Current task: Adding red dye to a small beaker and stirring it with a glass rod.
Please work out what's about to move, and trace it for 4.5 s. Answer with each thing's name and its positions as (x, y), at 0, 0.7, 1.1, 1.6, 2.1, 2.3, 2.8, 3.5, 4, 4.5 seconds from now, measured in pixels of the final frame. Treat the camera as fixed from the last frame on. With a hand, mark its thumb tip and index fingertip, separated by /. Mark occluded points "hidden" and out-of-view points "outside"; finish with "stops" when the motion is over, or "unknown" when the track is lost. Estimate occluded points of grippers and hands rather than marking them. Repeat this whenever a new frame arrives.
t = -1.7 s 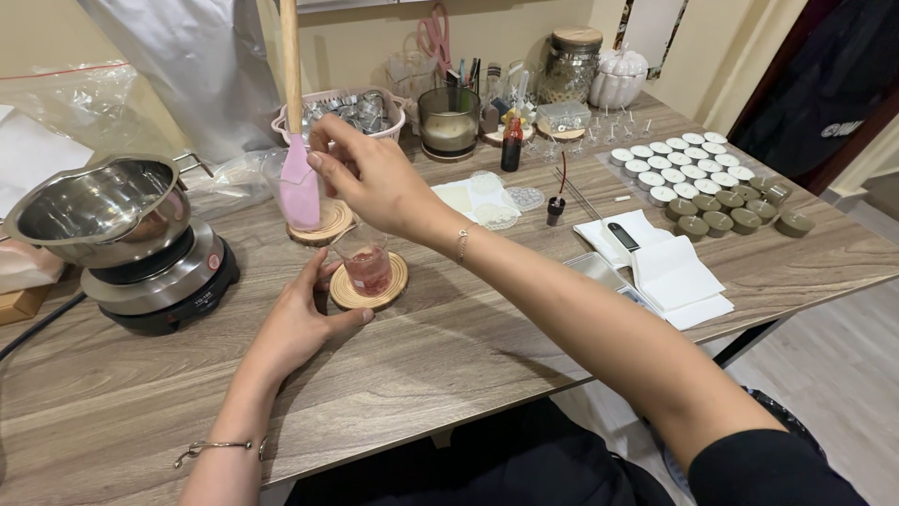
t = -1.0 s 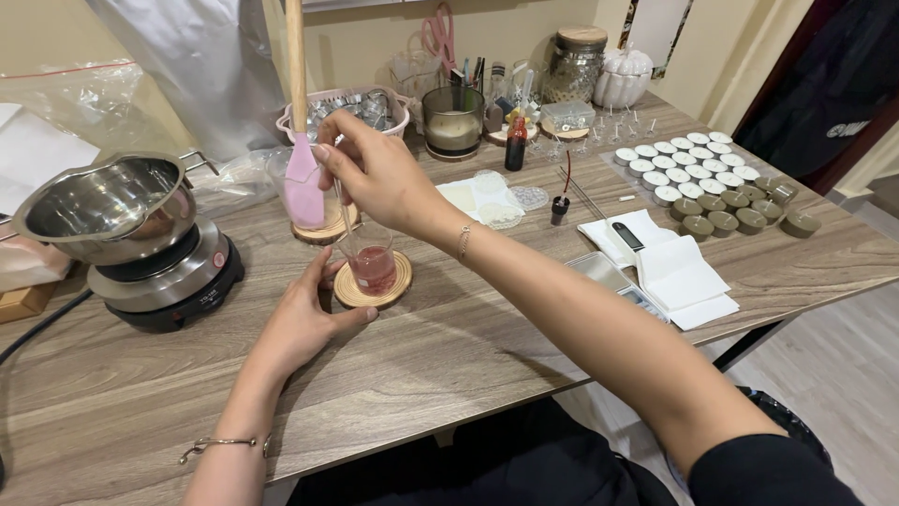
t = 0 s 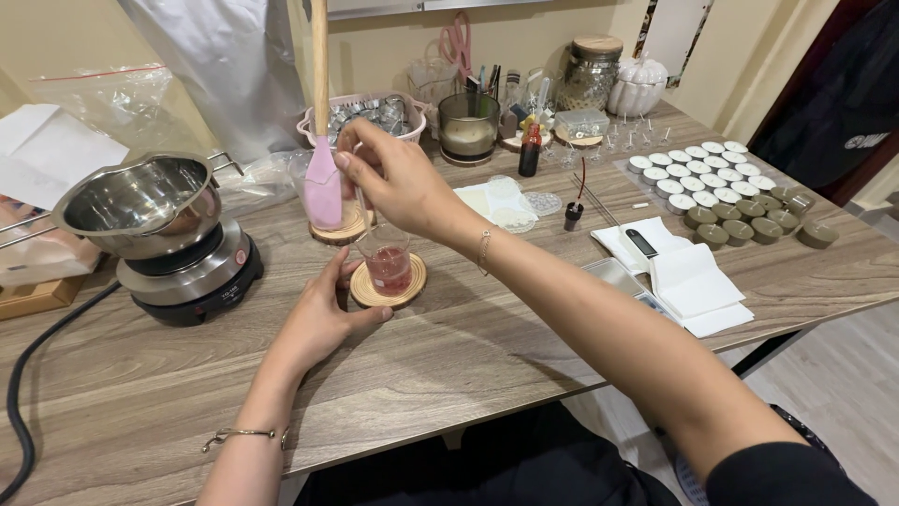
glass stirring rod: (364, 209) (384, 208) (400, 201) (411, 184) (405, 191) (398, 179) (409, 170) (410, 172) (399, 164) (382, 164)
left hand: (388, 315)/(343, 246) (390, 317)/(341, 245) (388, 313)/(341, 238) (380, 308)/(351, 231) (380, 303)/(350, 234) (384, 291)/(349, 227) (386, 289)/(362, 225) stops
right hand: (338, 158)/(345, 157) (358, 152)/(361, 151) (401, 139)/(396, 149) (450, 150)/(438, 165) (441, 151)/(429, 163) (430, 144)/(419, 155) (424, 138)/(419, 158) (413, 138)/(417, 160) (404, 144)/(407, 166) (371, 140)/(384, 154)

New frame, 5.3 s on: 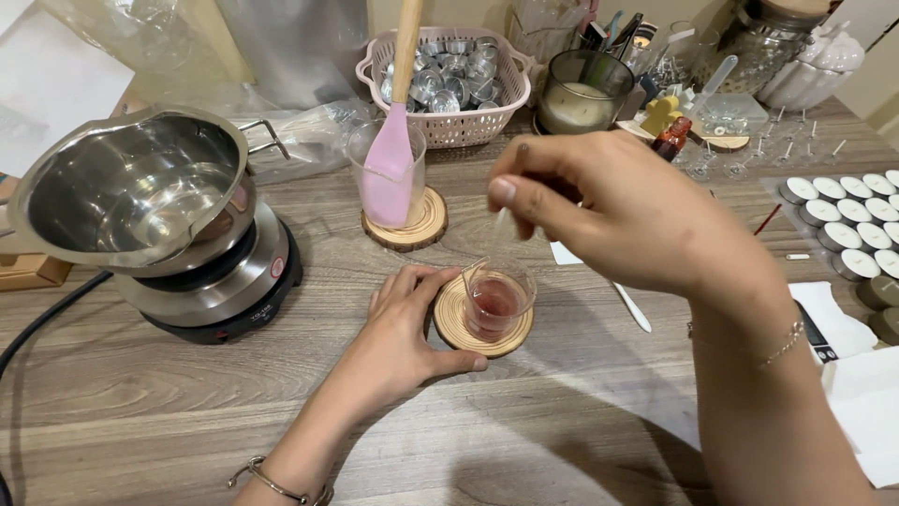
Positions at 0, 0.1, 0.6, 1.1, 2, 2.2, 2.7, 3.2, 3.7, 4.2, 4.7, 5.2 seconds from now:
glass stirring rod: (501, 228) (506, 232) (503, 233) (536, 214) (509, 230) (509, 229) (524, 202) (508, 224) (504, 221) (509, 222) (499, 222) (500, 229)
right hand: (492, 192)/(497, 201) (496, 205)/(499, 221) (497, 191)/(496, 207) (537, 150)/(527, 176) (499, 188)/(501, 205) (493, 185)/(502, 204) (519, 148)/(512, 162) (490, 178)/(495, 188) (487, 174)/(496, 188) (493, 169)/(504, 188) (489, 168)/(497, 187) (484, 180)/(493, 198)

